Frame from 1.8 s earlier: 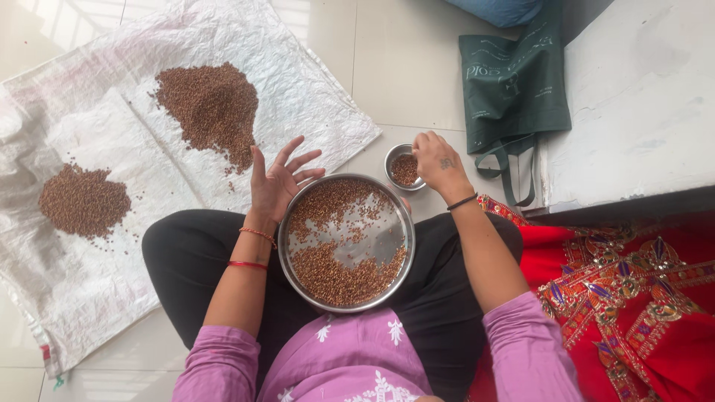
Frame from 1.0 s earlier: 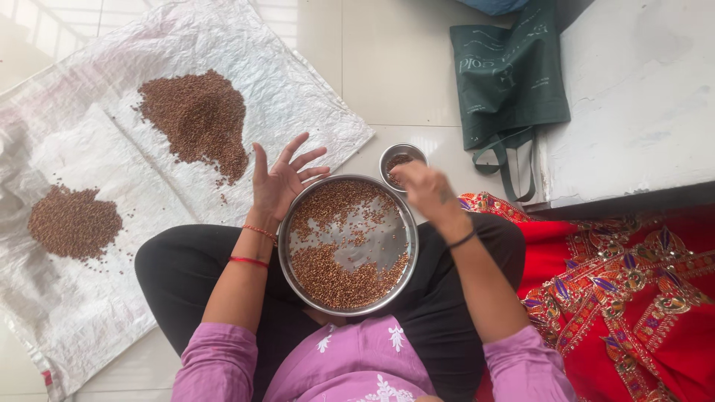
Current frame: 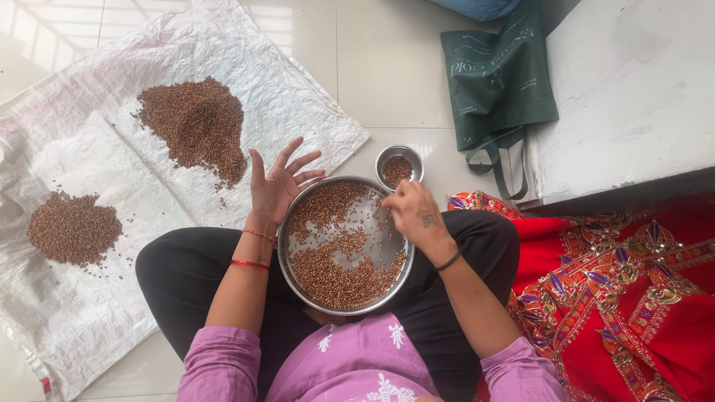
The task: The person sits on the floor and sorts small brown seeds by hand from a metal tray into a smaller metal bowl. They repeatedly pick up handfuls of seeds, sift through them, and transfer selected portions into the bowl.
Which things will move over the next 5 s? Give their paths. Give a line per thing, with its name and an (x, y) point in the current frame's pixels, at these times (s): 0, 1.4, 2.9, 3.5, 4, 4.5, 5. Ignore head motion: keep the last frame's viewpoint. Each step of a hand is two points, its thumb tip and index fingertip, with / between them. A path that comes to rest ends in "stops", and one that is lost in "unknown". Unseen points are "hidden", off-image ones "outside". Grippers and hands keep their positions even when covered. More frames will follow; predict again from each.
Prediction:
right hand: (390, 206)/(385, 206) (386, 207)/(387, 208) (380, 216)/(382, 213) (375, 221)/(380, 220) (364, 217)/(369, 212) (356, 221)/(360, 219) (357, 220)/(361, 219)

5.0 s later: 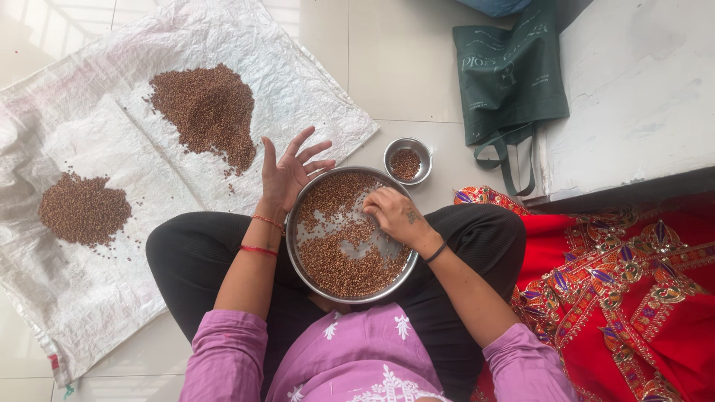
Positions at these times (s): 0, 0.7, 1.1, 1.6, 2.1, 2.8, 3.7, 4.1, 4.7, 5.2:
round steel tray of brown seeds: (352, 234) (352, 234) (354, 235) (354, 233) (356, 236) (358, 234) (358, 233) (354, 234) (355, 229) (397, 171)
left hand: (263, 140)/(313, 130) (263, 138)/(312, 129) (264, 139)/(313, 129) (265, 140)/(313, 128) (266, 142)/(316, 132) (266, 144)/(313, 131) (263, 143)/(312, 130) (263, 144)/(311, 131) (269, 140)/(314, 129) (238, 202)/(257, 195)
right hand: (365, 208)/(369, 207) (368, 208)/(370, 207) (353, 220)/(357, 217) (355, 217)/(358, 214) (418, 144)/(424, 145) (428, 147)/(432, 146) (437, 146)/(431, 137) (394, 183)/(388, 182) (404, 192)/(403, 186) (455, 142)/(453, 140)

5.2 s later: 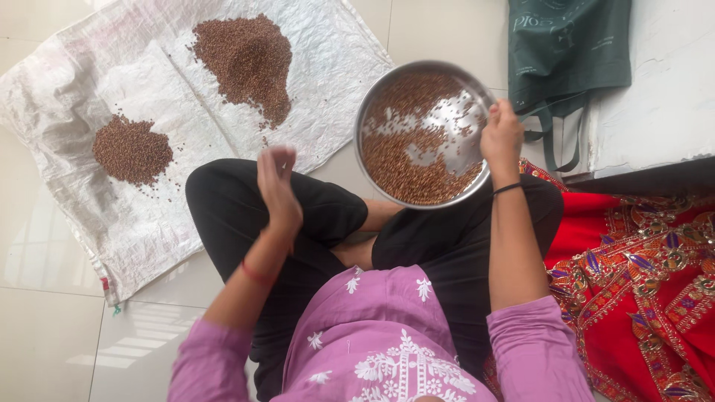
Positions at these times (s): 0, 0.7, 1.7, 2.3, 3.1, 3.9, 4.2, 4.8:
round steel tray of brown seeds: (427, 134) (429, 129) (434, 124) (397, 160) stops
left hand: (263, 153)/(282, 148) (338, 281)/(342, 265) (325, 105)/(337, 95) (346, 116)/(358, 106) (352, 117)/(364, 108) stops
right hand: (493, 104)/(492, 102) (495, 98)/(491, 97) (503, 104)/(502, 101) (452, 126)/(452, 121) (430, 126)/(428, 121) (439, 147)/(435, 127) (428, 147)/(428, 146) (424, 140)/(431, 144)

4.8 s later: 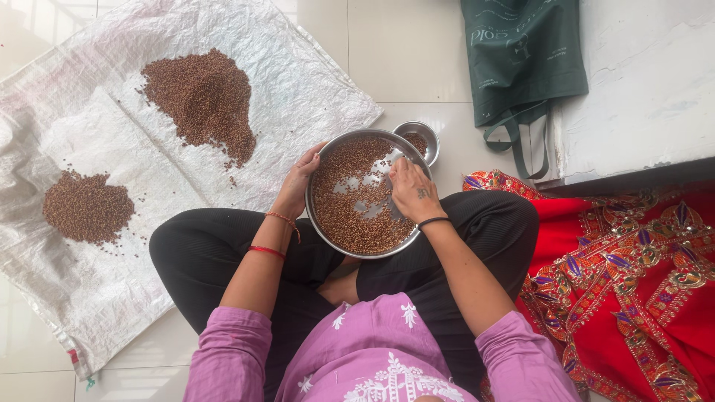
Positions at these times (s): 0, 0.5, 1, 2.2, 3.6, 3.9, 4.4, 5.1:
right hand: (390, 172)/(398, 175) (370, 174)/(374, 176) (369, 175)/(371, 175) (379, 155)/(385, 163) (419, 128)/(423, 131) (416, 133)/(411, 129) (369, 192)/(359, 187) (406, 135)/(402, 130)

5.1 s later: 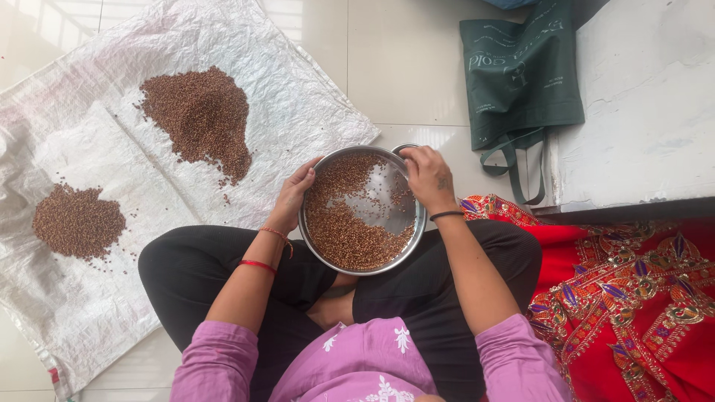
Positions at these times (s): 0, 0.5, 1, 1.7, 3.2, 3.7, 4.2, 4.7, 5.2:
round steel tray of brown seeds: (362, 210) (363, 227) (368, 242) stops
left hand: (313, 170)/(324, 160) (317, 175)/(331, 165) (325, 188)/(343, 176) (323, 181)/(343, 172) (323, 182)/(345, 174) (324, 183)/(346, 174) (321, 180)/(347, 174) (311, 175)/(341, 168) (313, 176)/(343, 170)
right hand: (407, 159)/(403, 153) (415, 182)/(414, 178) (429, 202)/(428, 191) (420, 222)/(424, 216) (403, 223)/(401, 220) (404, 216)/(409, 220) (417, 222)/(421, 217) (410, 245)/(414, 242) (416, 225)/(421, 227)

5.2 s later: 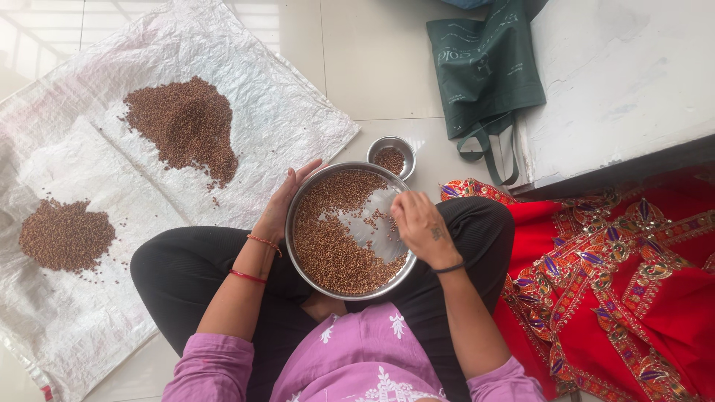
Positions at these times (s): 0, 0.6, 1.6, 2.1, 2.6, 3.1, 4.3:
right hand: (393, 207)/(398, 209) (399, 155)/(402, 154) (394, 230)/(400, 228) (394, 221)/(395, 219) (412, 207)/(416, 215) (401, 222)/(403, 218) (394, 212)/(399, 213)

